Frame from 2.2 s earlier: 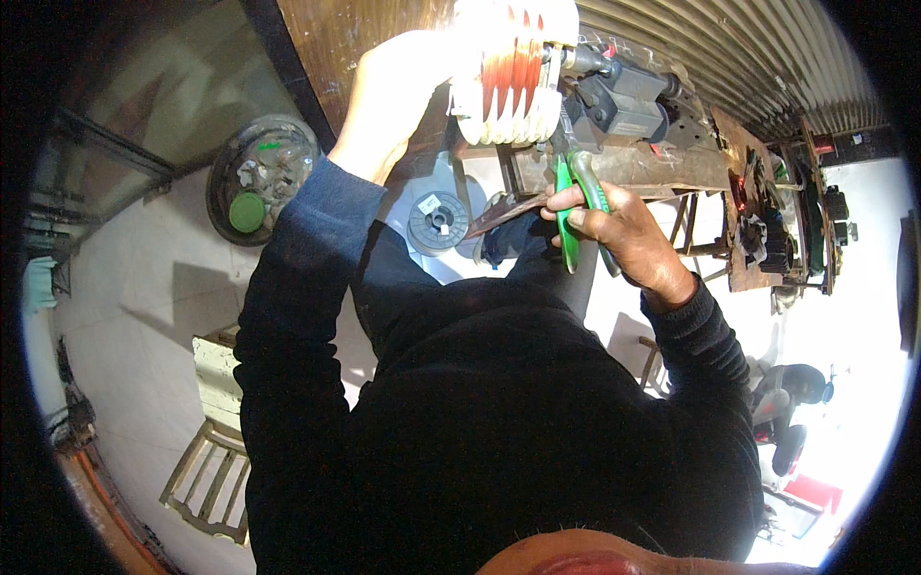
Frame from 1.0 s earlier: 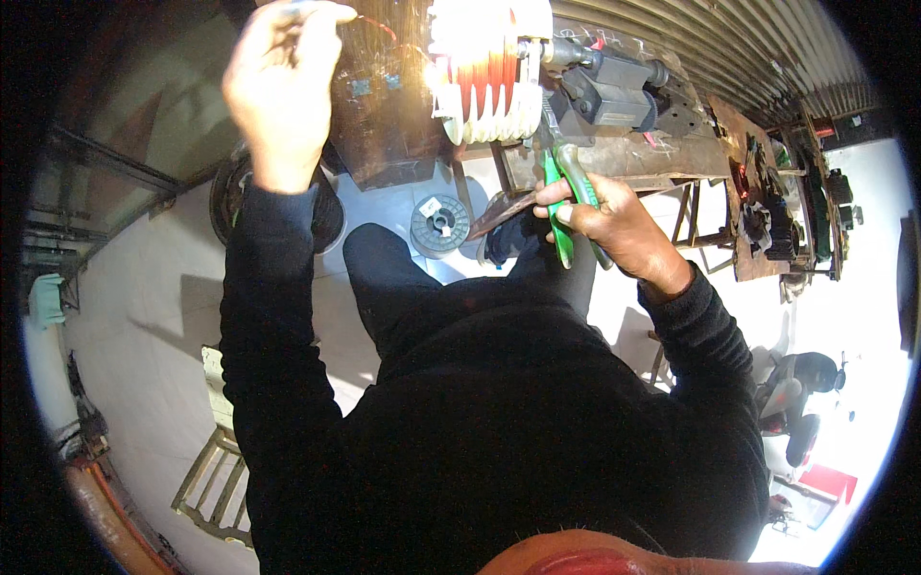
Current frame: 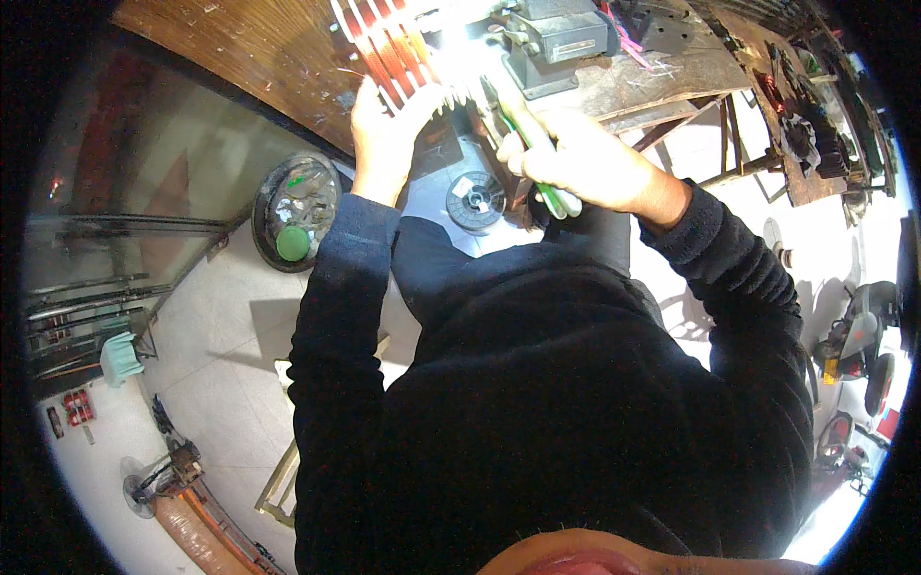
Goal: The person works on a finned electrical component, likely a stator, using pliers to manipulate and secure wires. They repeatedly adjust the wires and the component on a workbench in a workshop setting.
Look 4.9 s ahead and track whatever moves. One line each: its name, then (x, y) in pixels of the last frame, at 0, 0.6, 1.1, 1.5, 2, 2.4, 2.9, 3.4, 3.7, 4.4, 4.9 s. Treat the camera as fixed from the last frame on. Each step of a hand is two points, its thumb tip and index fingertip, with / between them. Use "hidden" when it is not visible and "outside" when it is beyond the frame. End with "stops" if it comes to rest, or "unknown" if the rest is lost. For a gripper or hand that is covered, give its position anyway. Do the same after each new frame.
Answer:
green-handled pliers: (522, 129) (520, 141) (529, 136) (506, 98) (555, 130) (527, 111) (514, 95) (666, 62) (717, 78) (678, 35) (678, 35)
white finned coil form with copper windings: (406, 49) (452, 37) (415, 37) (413, 8) (404, 53) stops
left hand: (434, 88)/(410, 63) outside/(470, 22) (441, 51)/(433, 104) outside/(440, 49) (440, 102)/(421, 72) (443, 108)/(412, 67) (393, 71)/(415, 72) (355, 70)/(408, 84) (400, 93)/(410, 72) (419, 98)/(416, 78) (379, 64)/(398, 78)
right hand: (521, 159)/(508, 145) (525, 146)/(524, 115) (552, 149)/(541, 119) (516, 104)/(508, 67) (587, 191)/(558, 158) (543, 160)/(519, 138) (521, 151)/(503, 124) (637, 135)/(637, 100) (707, 91)/(717, 96) (529, 91)/(504, 57) (507, 41)/(479, 23)

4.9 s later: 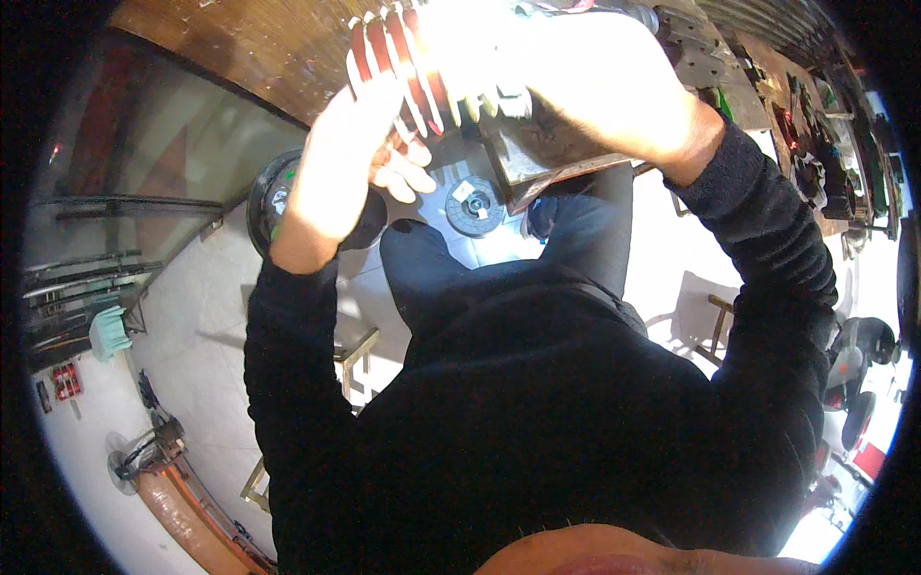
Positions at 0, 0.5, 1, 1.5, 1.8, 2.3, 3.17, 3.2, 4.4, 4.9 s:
white finned coil form with copper windings: (417, 69) (414, 63) (414, 68) (418, 68) (414, 66) (418, 65) (397, 42) stops
left hand: (388, 90)/(408, 101) (384, 94)/(403, 111) (399, 104)/(411, 111) (398, 108)/(411, 111) (397, 112)/(405, 104) (405, 130)/(390, 89) (325, 18)/(361, 14) (327, 18)/(364, 14) outside/(369, 9) outside/(363, 6)
right hand: (533, 77)/(505, 54) (478, 55)/outside (501, 64)/(427, 15) (527, 73)/(473, 42) (529, 82)/(507, 50) (526, 81)/(518, 53) outside outside outside outside

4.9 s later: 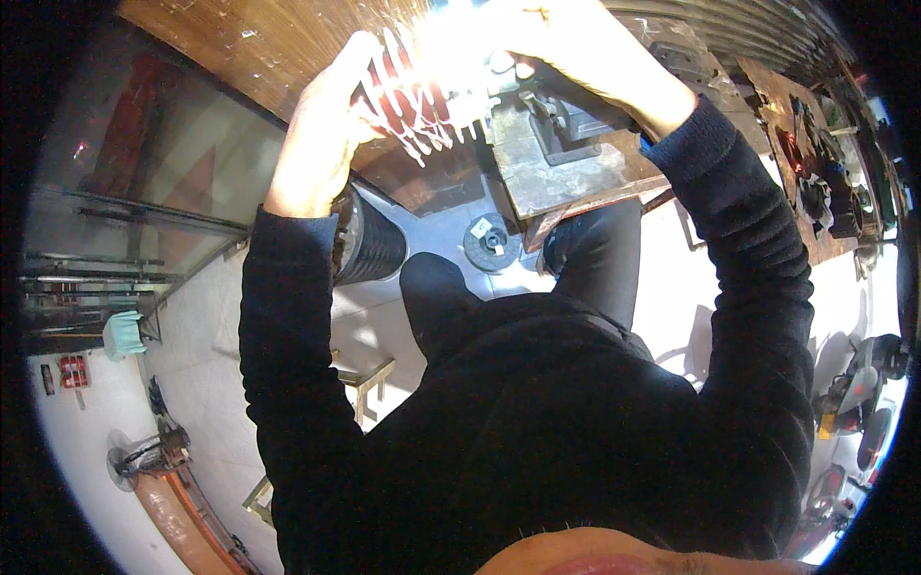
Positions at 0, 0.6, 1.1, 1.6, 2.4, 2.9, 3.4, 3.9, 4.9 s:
white finned coil form with copper windings: (419, 86) (418, 88) (420, 85) (423, 88) (421, 86) (424, 89) (421, 88) (419, 89) (421, 114)
left hand: (351, 44)/(388, 53) (356, 49)/(390, 52) (358, 49)/(391, 54) (361, 53)/(389, 54) (356, 53)/(390, 58) (355, 56)/(383, 55) (361, 57)/(389, 57) (350, 68)/(374, 56) (376, 144)/(391, 130)
right hand: (513, 29)/(444, 0) (524, 28)/(457, 5) (525, 32)/(439, 3) (507, 26)/(449, 5) (576, 44)/(451, 18) (584, 33)/(453, 2) (506, 27)/(471, 6) (673, 103)/(664, 91) (715, 146)/(727, 142)

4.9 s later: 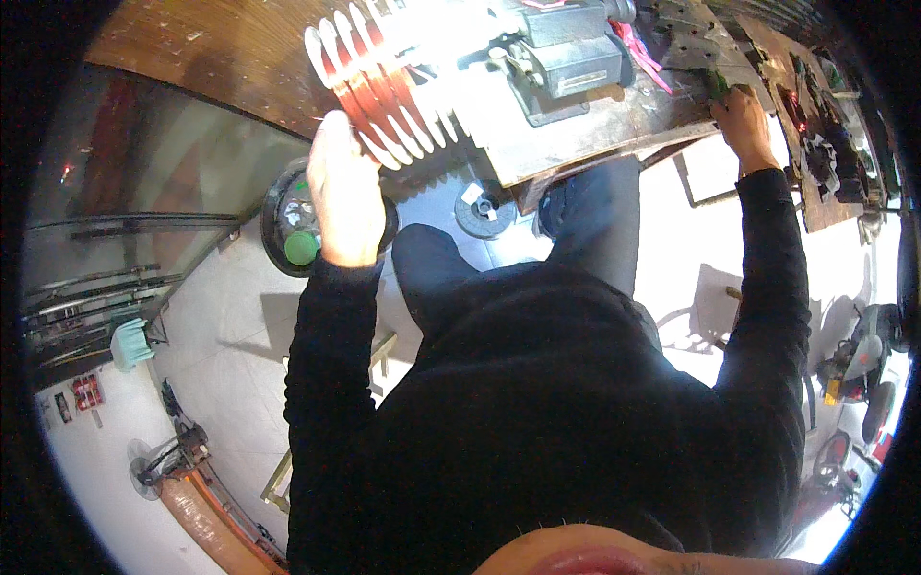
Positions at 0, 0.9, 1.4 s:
green-handled pliers: (717, 86) (628, 115) (562, 143)
left hand: (336, 126)/(352, 108) (307, 112)/(314, 106) (386, 138)/(341, 90)
right hand: (716, 102)/(728, 98) (623, 159)/(606, 144) (572, 192)/(567, 179)

